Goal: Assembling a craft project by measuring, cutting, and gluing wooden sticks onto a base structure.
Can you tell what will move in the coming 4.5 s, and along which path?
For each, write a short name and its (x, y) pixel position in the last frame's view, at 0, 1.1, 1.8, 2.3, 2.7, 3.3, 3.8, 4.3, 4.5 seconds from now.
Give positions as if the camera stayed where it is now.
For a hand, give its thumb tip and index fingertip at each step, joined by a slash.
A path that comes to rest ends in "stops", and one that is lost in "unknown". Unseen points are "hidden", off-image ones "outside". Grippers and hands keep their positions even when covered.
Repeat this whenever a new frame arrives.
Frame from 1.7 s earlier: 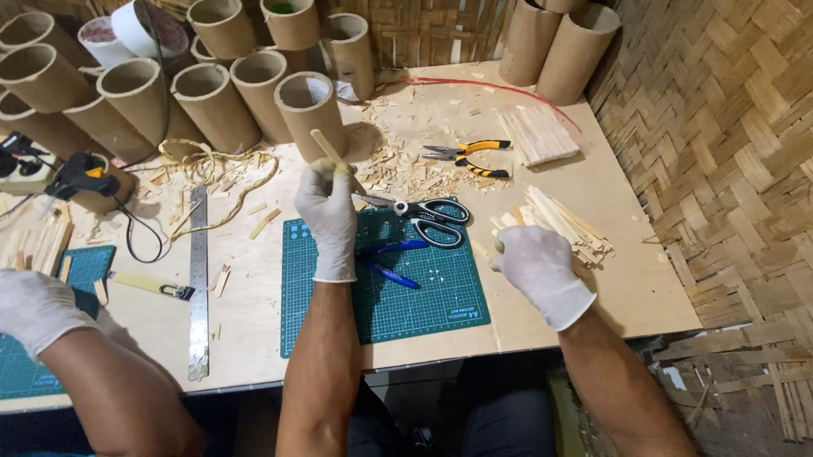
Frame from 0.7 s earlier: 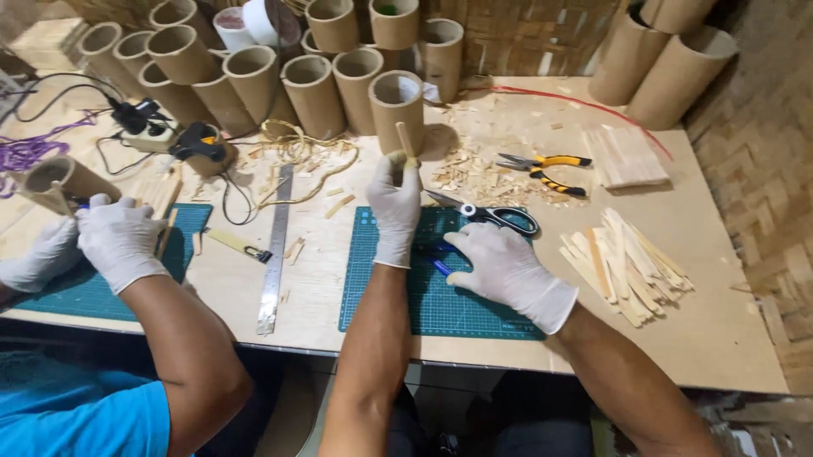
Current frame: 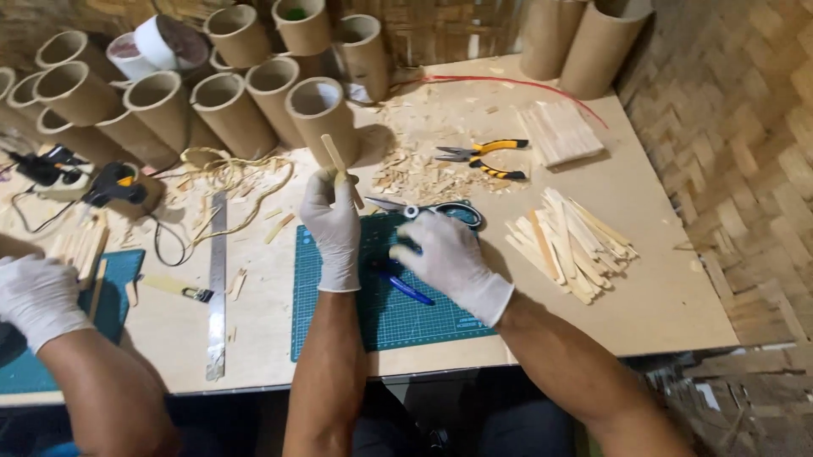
long pale wooden stick: (340, 170) (407, 234) (410, 230) (409, 226) (408, 228) (392, 228) (363, 226) stops
short wooden stick piece: (278, 227) hidden (366, 223) (397, 236) (404, 240) (398, 235) (383, 233) stops
left hand: (345, 175)/(347, 172) (270, 236)/(269, 234) (373, 235)/(375, 227) (405, 246)/(404, 238) (405, 250)/(403, 242) (401, 243)/(398, 237) (394, 239)/(387, 239) (400, 243)/(393, 224) (393, 239)/(389, 223)
right hand: (393, 252)/(399, 234) (391, 226)/(398, 224) (405, 232)/(409, 218) (406, 224)/(410, 219) (403, 226)/(408, 221) (400, 232)/(397, 219) (395, 246)/(400, 236) (394, 248)/(396, 238) (388, 252)/(392, 239)

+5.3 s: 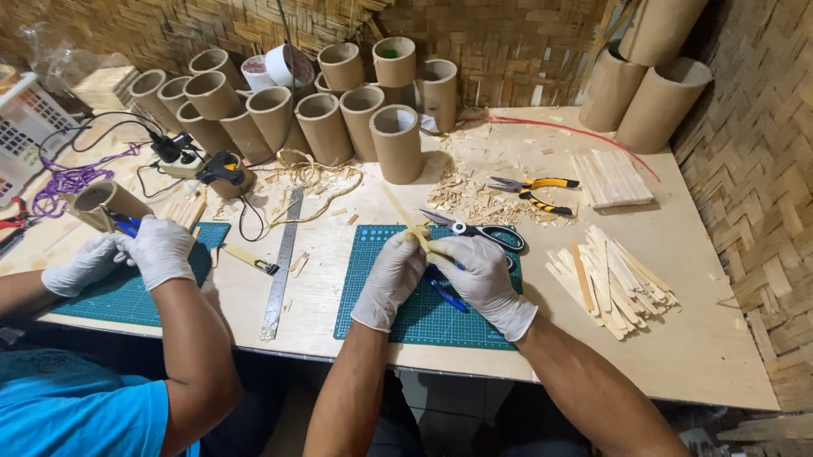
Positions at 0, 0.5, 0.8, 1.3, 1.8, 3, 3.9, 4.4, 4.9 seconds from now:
long pale wooden stick: (410, 222) (412, 222) (410, 220) (410, 225) (412, 227) (422, 213) (402, 210) (405, 210) (410, 203)
left hand: (414, 233)/(424, 228) (424, 239)/(429, 229) (424, 237)/(427, 227) (427, 239)/(431, 231) (439, 240)/(437, 231) (446, 239)/(439, 231) (423, 228)/(423, 223) (417, 238)/(419, 226) (416, 231)/(415, 219)
right hand: (429, 252)/(430, 247) (433, 249)/(434, 249) (430, 248)/(430, 247) (432, 249)/(432, 251) (437, 247)/(441, 245) (445, 237)/(447, 244) (538, 315)/(545, 302) unknown

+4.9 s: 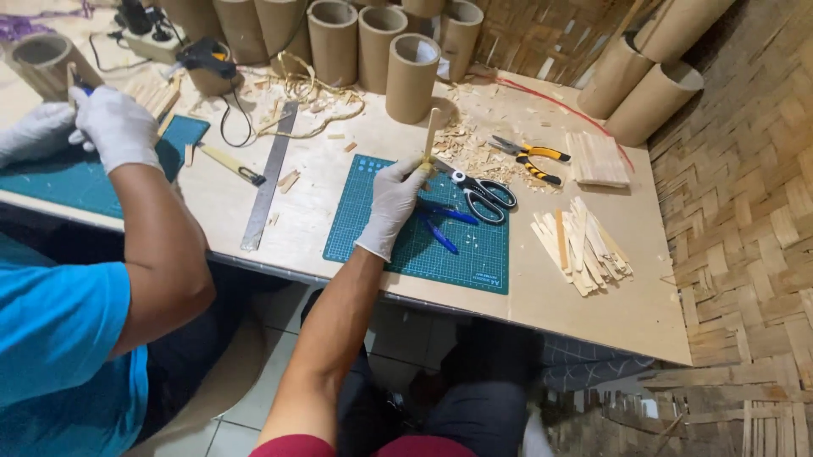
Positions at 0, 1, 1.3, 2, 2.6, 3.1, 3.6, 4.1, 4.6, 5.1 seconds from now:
black and white scissors: (471, 187) (471, 187) (471, 187) (473, 189) (485, 155) (484, 161) (474, 165) (468, 169) (451, 174) (453, 180)
long pale wooden stick: (429, 140) (429, 157) (400, 177) (386, 189) (444, 178) (466, 181) (457, 187) (454, 192) (444, 189) (400, 206)
left hand: (430, 169)/(430, 157) (434, 181)/(439, 174) (409, 199)/(415, 192) (396, 201)/(402, 199) (445, 205)/(445, 199) (453, 199)/(457, 204) (446, 204)/(450, 210) (445, 207)/(446, 208) (444, 220)/(441, 211) (400, 226)/(398, 217)
right hand: (543, 455)/(545, 436) (508, 373)/(495, 356) (532, 237)/(530, 225) (485, 203)/(495, 191) (452, 193)/(466, 175) (464, 200)/(474, 172) (458, 204)/(469, 178) (455, 208)/(466, 177) (444, 204)/(457, 183) (450, 199)/(461, 184)

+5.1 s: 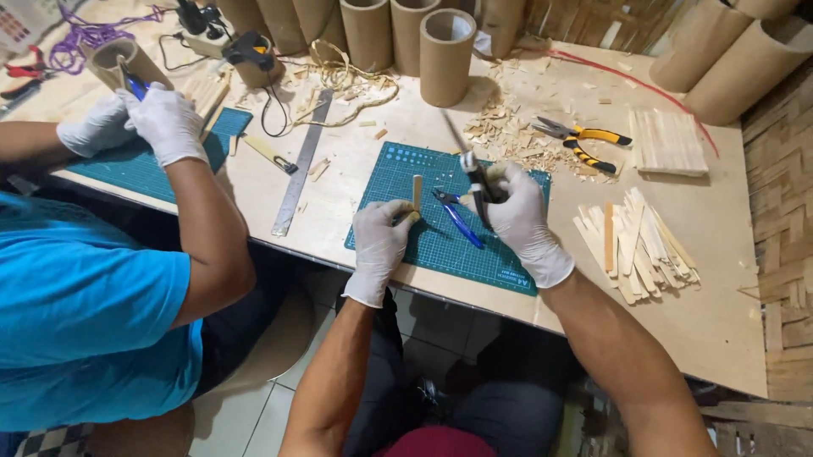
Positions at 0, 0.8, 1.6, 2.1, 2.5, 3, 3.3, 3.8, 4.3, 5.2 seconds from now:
black and white scissors: (473, 171) (423, 174) (417, 176) (422, 175) (458, 164) (452, 168) (467, 159) (475, 154) (535, 219) (504, 240)
long pale wooden stick: (417, 198) (412, 201) (414, 204) (418, 199) (407, 195) (432, 186) (442, 180) (450, 173) (454, 180) (478, 194)
left hand: (416, 219)/(413, 210) (412, 218)/(411, 210) (413, 217)/(411, 208) (416, 216)/(415, 210) (417, 215)/(419, 212) (439, 221)/(439, 220) (444, 220)/(445, 210) (443, 206)/(449, 197) (447, 212)/(452, 198) (461, 228)/(469, 234)
right hand: (467, 193)/(480, 177) (421, 201)/(430, 190) (413, 207)/(426, 196) (422, 200)/(430, 189) (427, 199)/(448, 174) (435, 210)/(451, 180) (438, 203)/(458, 177) (445, 190)/(466, 176) (539, 245)/(540, 254) (510, 270)/(532, 275)

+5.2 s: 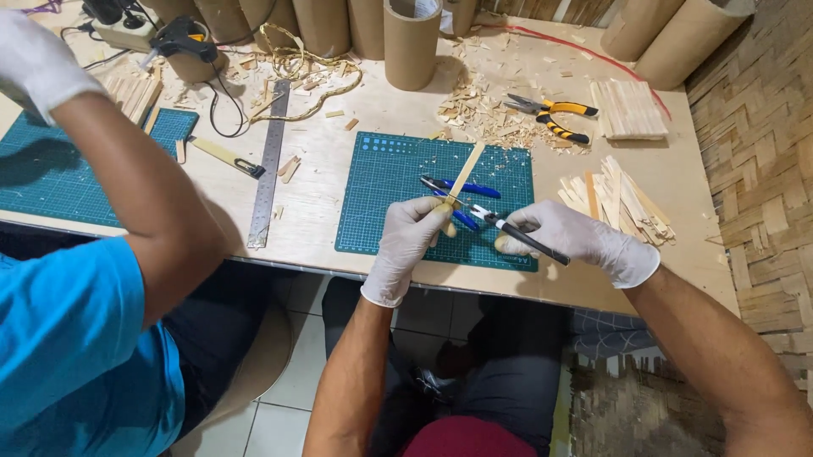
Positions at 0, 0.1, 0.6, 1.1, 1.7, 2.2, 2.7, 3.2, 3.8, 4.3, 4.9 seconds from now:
black and white scissors: (492, 218) (491, 219) (491, 218) (491, 218) (492, 219) (488, 217) (483, 228) (467, 240) (471, 243) (505, 222) (403, 186)
long pale wooden stick: (465, 174) (464, 175) (463, 174) (464, 176) (459, 176) (454, 174) (451, 190) (435, 217) (437, 220) (395, 207) (392, 210)
left hand: (450, 211)/(459, 216) (449, 212)/(458, 217) (450, 212)/(459, 215) (446, 213)/(457, 217) (444, 215)/(453, 221) (442, 212)/(453, 214) (442, 227)/(449, 225) (425, 241)/(429, 243) (426, 239)/(428, 244) (412, 228)/(406, 223) (371, 206)/(360, 199)
right hand: (497, 249)/(518, 251) (497, 249)/(518, 251) (495, 246)/(524, 253) (501, 248)/(524, 251) (499, 248)/(525, 251) (492, 244)/(525, 251) (491, 258)/(522, 263) (467, 247)/(494, 267) (468, 253)/(496, 273) (505, 251)/(521, 262) (408, 221)/(426, 217)

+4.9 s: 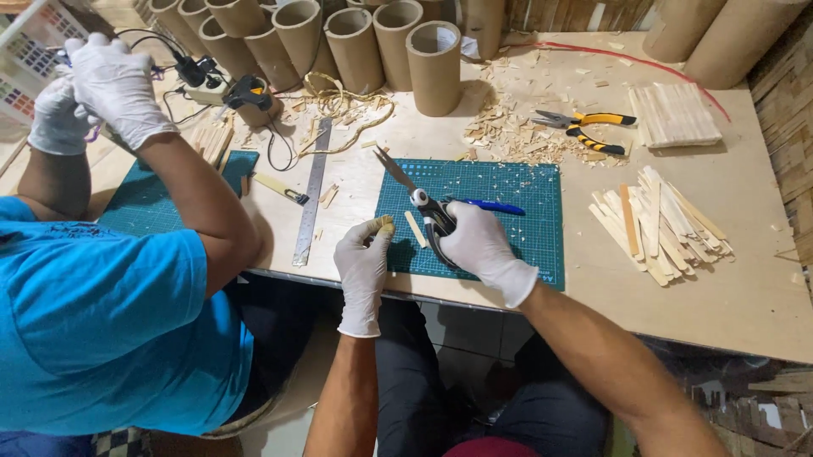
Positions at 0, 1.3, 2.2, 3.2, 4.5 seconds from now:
black and white scissors: (424, 206) (502, 154) (484, 180) (473, 196) (479, 195)
long pale wooden stick: (415, 228) (472, 198) (462, 212) (438, 188) (438, 187)
short wooden stick piece: (385, 225) (421, 211) (455, 220) (435, 185) (434, 183)
left hand: (396, 225)/(387, 219) (419, 203)/(418, 190) (458, 227)/(455, 216) (452, 196)/(450, 197) (445, 190)/(455, 186)
right hand: (430, 238)/(448, 234) (481, 186)/(488, 160) (465, 204)/(463, 183) (460, 200)/(461, 196) (453, 212)/(462, 202)

